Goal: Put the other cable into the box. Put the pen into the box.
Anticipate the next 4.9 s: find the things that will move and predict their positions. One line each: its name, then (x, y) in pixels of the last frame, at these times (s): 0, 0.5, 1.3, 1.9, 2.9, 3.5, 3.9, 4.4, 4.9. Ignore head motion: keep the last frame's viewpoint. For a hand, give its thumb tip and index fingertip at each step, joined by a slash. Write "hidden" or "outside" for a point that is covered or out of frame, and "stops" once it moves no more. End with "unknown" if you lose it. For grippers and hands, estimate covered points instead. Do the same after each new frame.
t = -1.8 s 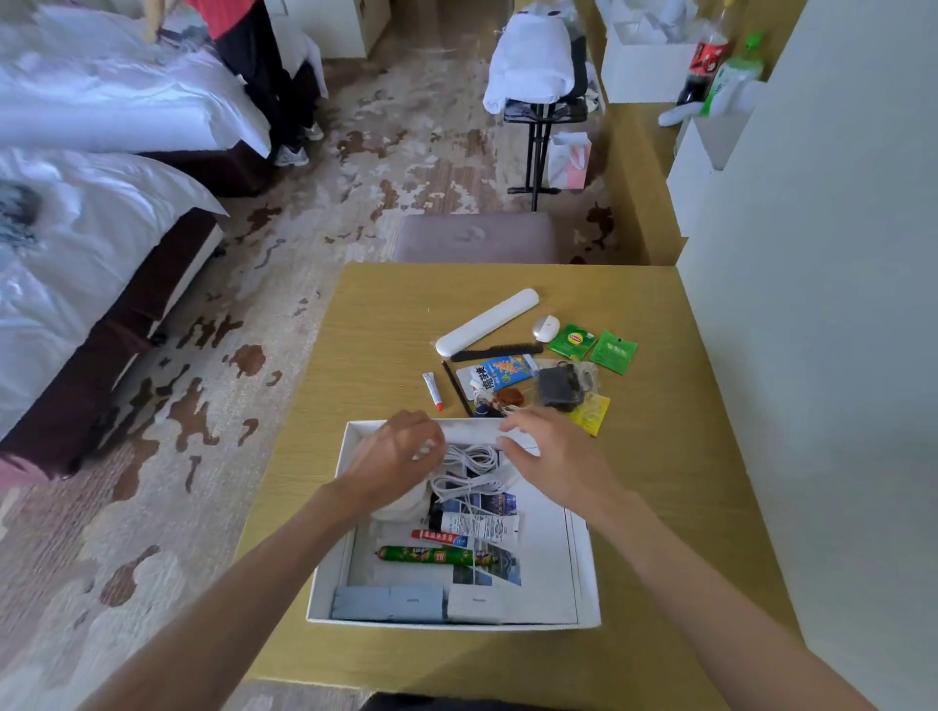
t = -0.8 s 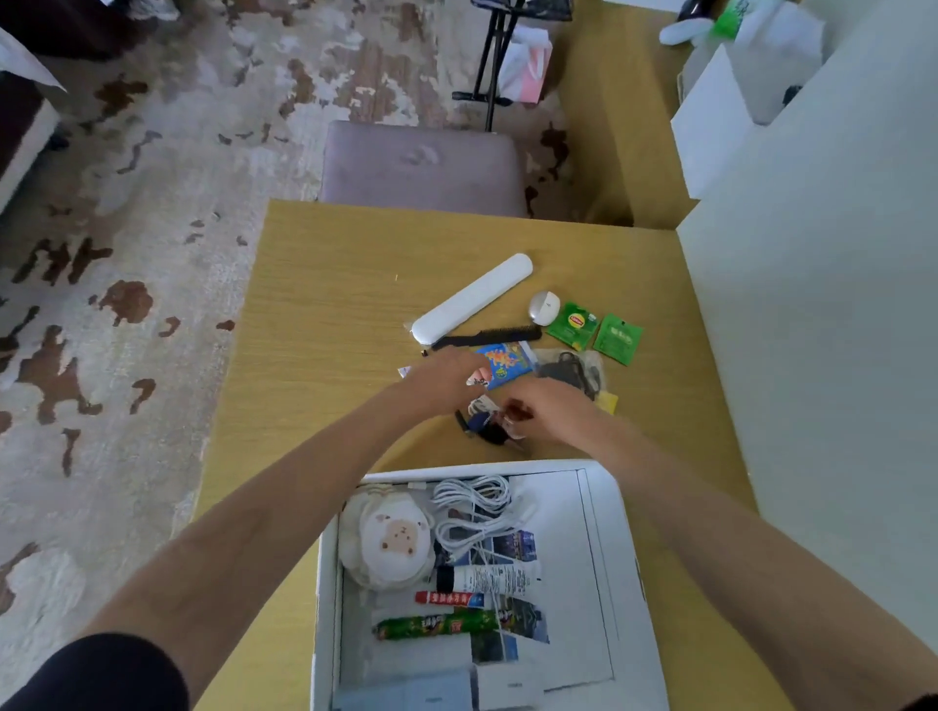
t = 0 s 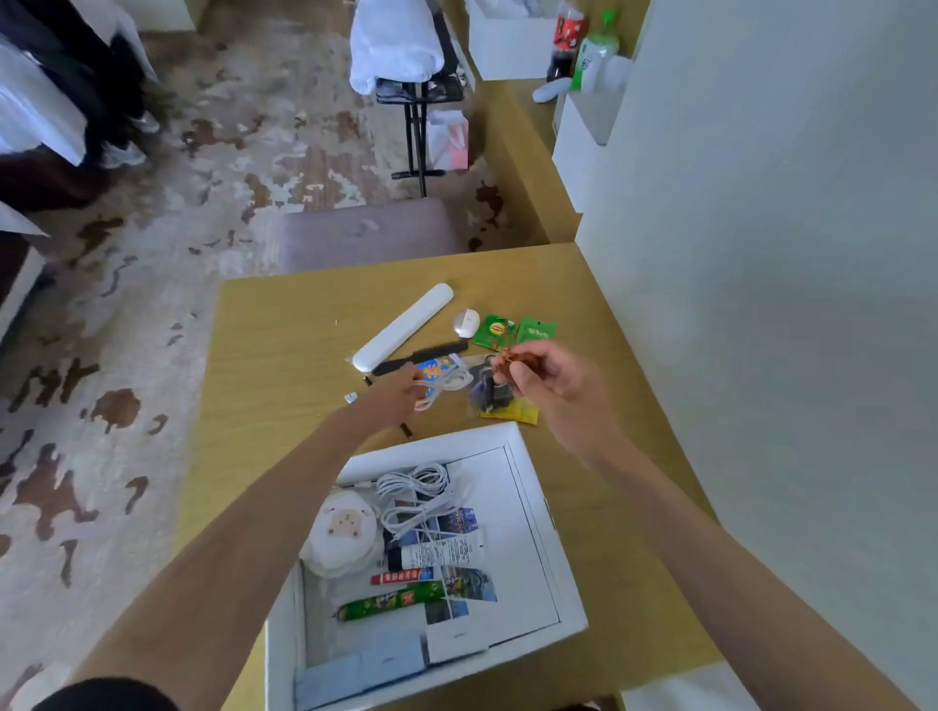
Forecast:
coiled white cable: (443, 381) (348, 490) (429, 531) (424, 532) stops
brown and blue keychain: (501, 375) (389, 562) (366, 630) stops
small white tube with red cap: (353, 399) (353, 399) (353, 399) (353, 399) (353, 399) (353, 399) (367, 425) (327, 395) (380, 535)
thin black pen: (396, 416) (396, 416) (396, 416) (396, 416) (396, 416) (396, 416) (383, 403) (368, 368) (426, 466)
left hand: (419, 388)/(421, 389) (322, 518)/(342, 504) (417, 546)/(424, 506) (410, 552)/(405, 529) (382, 488)/(399, 491) (352, 407)/(361, 399) (346, 416)/(367, 404) (323, 397)/(320, 390) (388, 547)/(367, 555)
right hand: (512, 369)/(504, 357) (384, 575)/(369, 571) (440, 541)/(435, 521) (430, 527)/(432, 517) (456, 478)/(448, 468) (413, 384)/(407, 382) (384, 404)/(390, 403) (366, 380)/(377, 385) (431, 482)/(438, 495)

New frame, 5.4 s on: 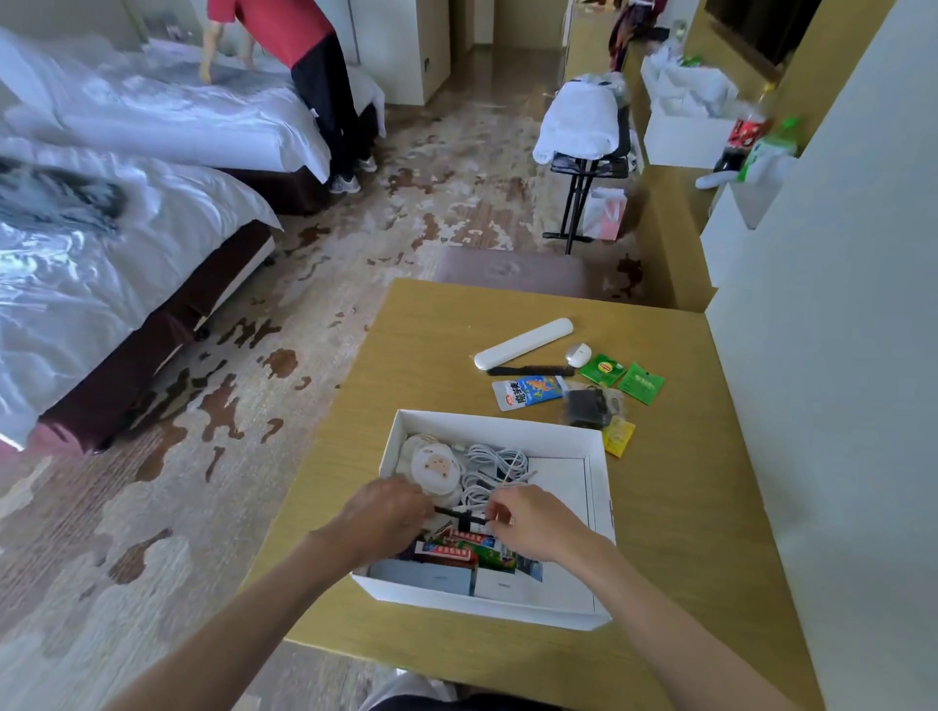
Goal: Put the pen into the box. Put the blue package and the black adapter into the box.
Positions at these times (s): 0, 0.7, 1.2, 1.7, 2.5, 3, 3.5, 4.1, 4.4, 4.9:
small white tube with red cap: (457, 509) (446, 554) stops
blue and white snack package: (529, 391) (529, 391) (534, 386) (528, 409) (520, 382) (482, 445) (468, 480) (451, 523) (446, 531) (446, 531)
black adapter in clear bag: (589, 408) (589, 408) (589, 408) (586, 411) (588, 406) (587, 371) (559, 443) (552, 473) (553, 486) (556, 484)
left hand: (426, 509)/(431, 513) (467, 393)/(475, 396) (519, 393)/(517, 372) (507, 419)/(500, 389) (506, 382)/(504, 388) (462, 443)/(467, 435) (447, 476)/(453, 463) (446, 483)/(456, 472) (507, 469)/(520, 444) (516, 489)/(523, 472)
right hand: (490, 521)/(489, 521) (540, 422)/(534, 425) (563, 398)/(556, 401) (571, 393)/(568, 396) (560, 410)/(602, 397) (572, 370)/(598, 362) (537, 449)/(566, 403) (528, 487)/(563, 450) (528, 502)/(568, 463) (536, 503)/(570, 464)

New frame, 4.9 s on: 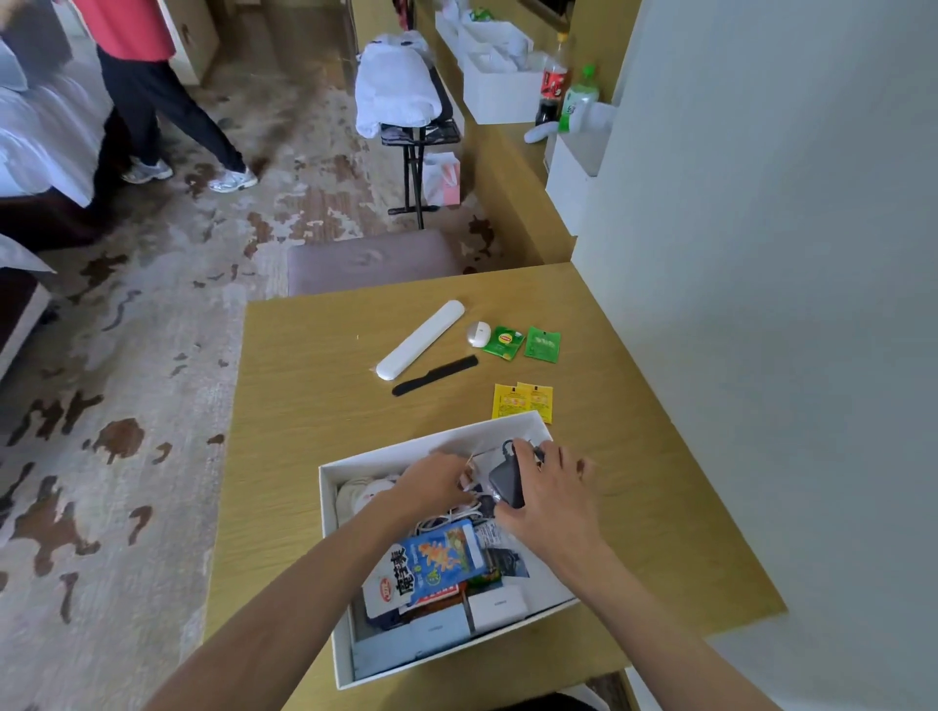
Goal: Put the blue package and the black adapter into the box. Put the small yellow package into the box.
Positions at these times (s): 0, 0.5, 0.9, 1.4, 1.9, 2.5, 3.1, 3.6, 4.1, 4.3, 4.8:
black adapter in clear bag: (510, 476) (489, 483) (490, 484) (490, 490) stops
small yellow packet: (510, 402) (510, 402) (510, 402) (510, 402) (510, 402) (510, 402) (506, 399) (520, 387) (527, 414) (532, 432) (527, 443)
small yellow packet: (536, 402) (536, 402) (536, 402) (536, 402) (536, 402) (538, 401) (532, 406) (542, 430) (566, 473) (569, 476) (578, 468)
left hand: (474, 497)/(473, 476) (446, 508)/(453, 467) (452, 521)/(441, 483) (455, 521)/(442, 484) (440, 432)/(443, 420) (482, 386)/(487, 378) (504, 394)/(498, 390) (510, 384)/(502, 374) (513, 410)/(510, 403) (517, 428)/(513, 421) (514, 436)/(509, 437)
right hand: (503, 507)/(520, 454) (478, 505)/(489, 443) (504, 509)/(483, 459) (501, 513)/(486, 477) (549, 403)/(530, 395) (555, 406)/(544, 393) (538, 415)/(539, 383) (555, 438)/(545, 408) (588, 470)/(588, 469) (596, 470)/(594, 469) (598, 462)/(596, 459)

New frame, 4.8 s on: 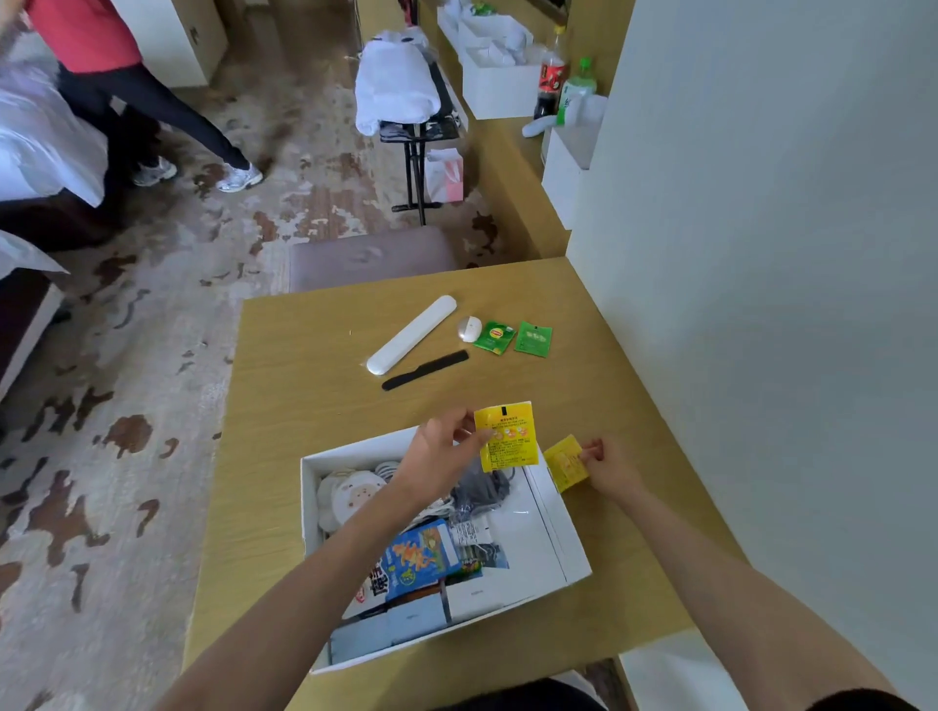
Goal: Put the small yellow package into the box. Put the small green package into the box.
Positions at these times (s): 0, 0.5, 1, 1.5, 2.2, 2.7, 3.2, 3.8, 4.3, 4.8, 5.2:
small yellow packet: (506, 435) (535, 437) (522, 480) (526, 562) stops
small yellow packet: (566, 462) (572, 420) (540, 457) (538, 561) (536, 549) stops
green tea packet with yellow logo: (495, 336) (495, 336) (495, 336) (495, 336) (495, 336) (495, 336) (500, 360) (489, 375) (499, 363) (507, 393) (525, 405)
plain green tea packet: (533, 339) (533, 339) (533, 339) (533, 339) (533, 339) (533, 339) (533, 341) (535, 364) (551, 419) (579, 477) (588, 497)
left hand: (491, 428)/(487, 428) (521, 422)/(513, 430) (513, 456)/(497, 456) (450, 455)/(462, 426) (476, 408)/(474, 405) (505, 359)/(500, 353) (502, 368)/(495, 363) (495, 364)/(486, 350) (504, 352)/(483, 335) (512, 383)/(497, 362) (530, 397)/(523, 375)
right hand: (584, 456)/(583, 453) (582, 398)/(570, 390) (536, 456)/(532, 454) (523, 518)/(512, 523) (536, 437)/(526, 423) (551, 353)/(547, 347) (527, 367)/(534, 352) (532, 376)/(539, 349) (544, 425)/(555, 399) (572, 482)/(584, 442) (578, 501)/(597, 487)

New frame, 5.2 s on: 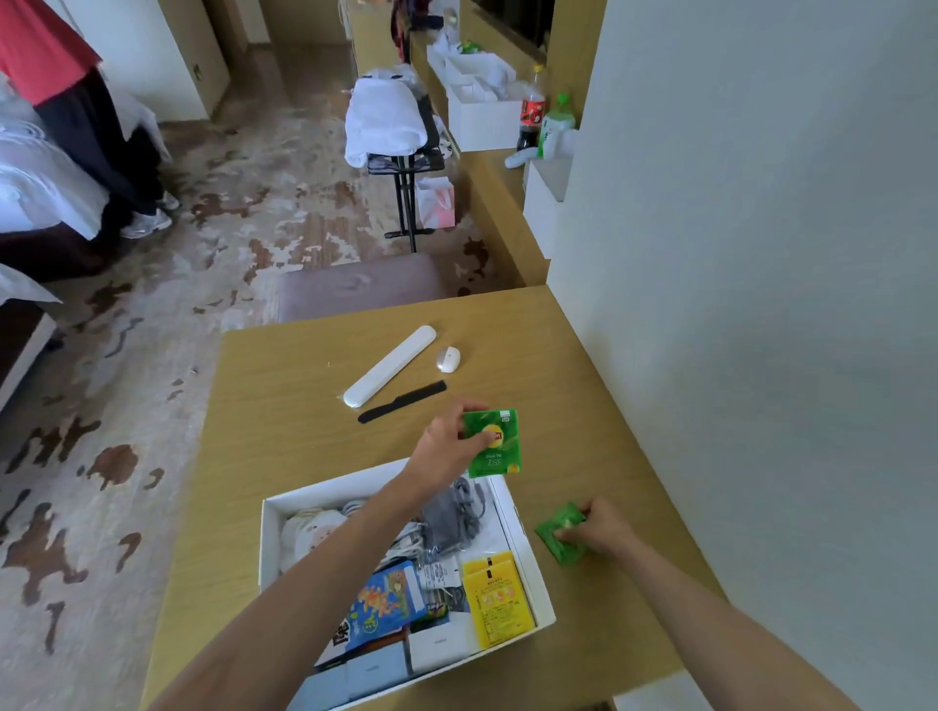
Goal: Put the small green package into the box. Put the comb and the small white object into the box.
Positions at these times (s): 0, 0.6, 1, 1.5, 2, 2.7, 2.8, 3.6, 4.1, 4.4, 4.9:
green tea packet with yellow logo: (492, 441) (507, 451) (496, 444) (494, 478) (475, 553) (489, 605) stops
plain green tea packet: (564, 532) (569, 539) (581, 469) (509, 469) (485, 546) (493, 601) stops
black comb: (402, 402) (402, 402) (402, 402) (402, 402) (402, 402) (402, 402) (402, 402) (402, 402) (408, 418) (403, 435) (386, 463)
small white oval case: (448, 359) (448, 359) (448, 359) (448, 359) (448, 359) (448, 359) (448, 359) (448, 359) (459, 366) (491, 409) (529, 458)
left hand: (495, 434)/(489, 412) (510, 442)/(507, 424) (492, 435)/(494, 414) (477, 441)/(488, 470) (468, 531)/(471, 531) (469, 570)/(472, 568) (467, 558)/(469, 562) (395, 403)/(403, 402) (405, 419)/(408, 400) (409, 429)/(406, 427) (385, 467)/(389, 455)
right hand: (553, 538)/(573, 522) (558, 542)/(577, 528) (586, 459)/(581, 442) (507, 464)/(509, 443) (478, 550)/(487, 516) (487, 563)/(505, 543) (485, 543)/(482, 525) (463, 378)/(451, 368) (471, 391)/(446, 367) (496, 416)/(496, 403) (507, 462)/(523, 452)

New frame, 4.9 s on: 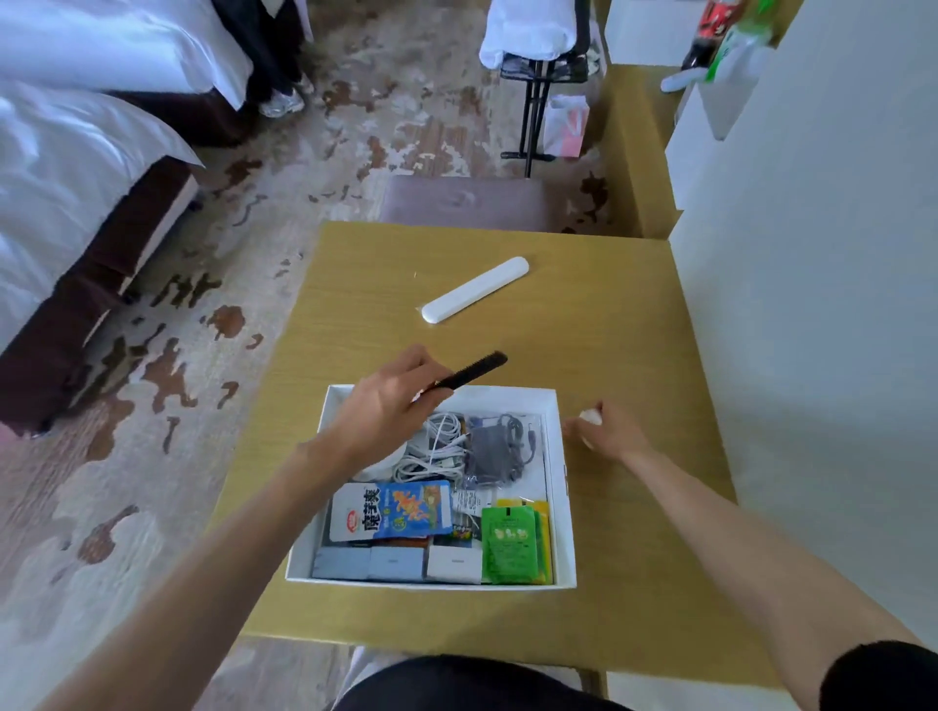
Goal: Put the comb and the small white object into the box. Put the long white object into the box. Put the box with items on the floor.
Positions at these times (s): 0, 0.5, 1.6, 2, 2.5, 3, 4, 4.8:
black comb: (444, 384) (416, 513) (406, 543) (406, 543) (406, 543) (406, 543) hidden hidden
small white oval case: (591, 421) (504, 426) (480, 512) stops
long white case: (475, 290) (475, 290) (475, 290) (473, 286) (476, 322) (410, 446) (427, 549) (427, 549)
open white cardboard box: (435, 487) (435, 487) (435, 487) (435, 487) (435, 487) (435, 487) (439, 490) (263, 477)
left hand: (443, 388)/(449, 377) (410, 512)/(427, 500) (410, 325)/(423, 324) (450, 317)/(436, 294) (432, 334)/(439, 320) (342, 468)/(361, 412) (338, 467)/(330, 453) (137, 519)/(147, 521)
right hand: (567, 418)/(587, 413) (486, 429)/(485, 408) (487, 352)/(484, 348) (489, 341)/(490, 343) (499, 326)/(496, 292) (427, 468)/(425, 432) (529, 477)/(564, 416) (381, 439)/(374, 412)

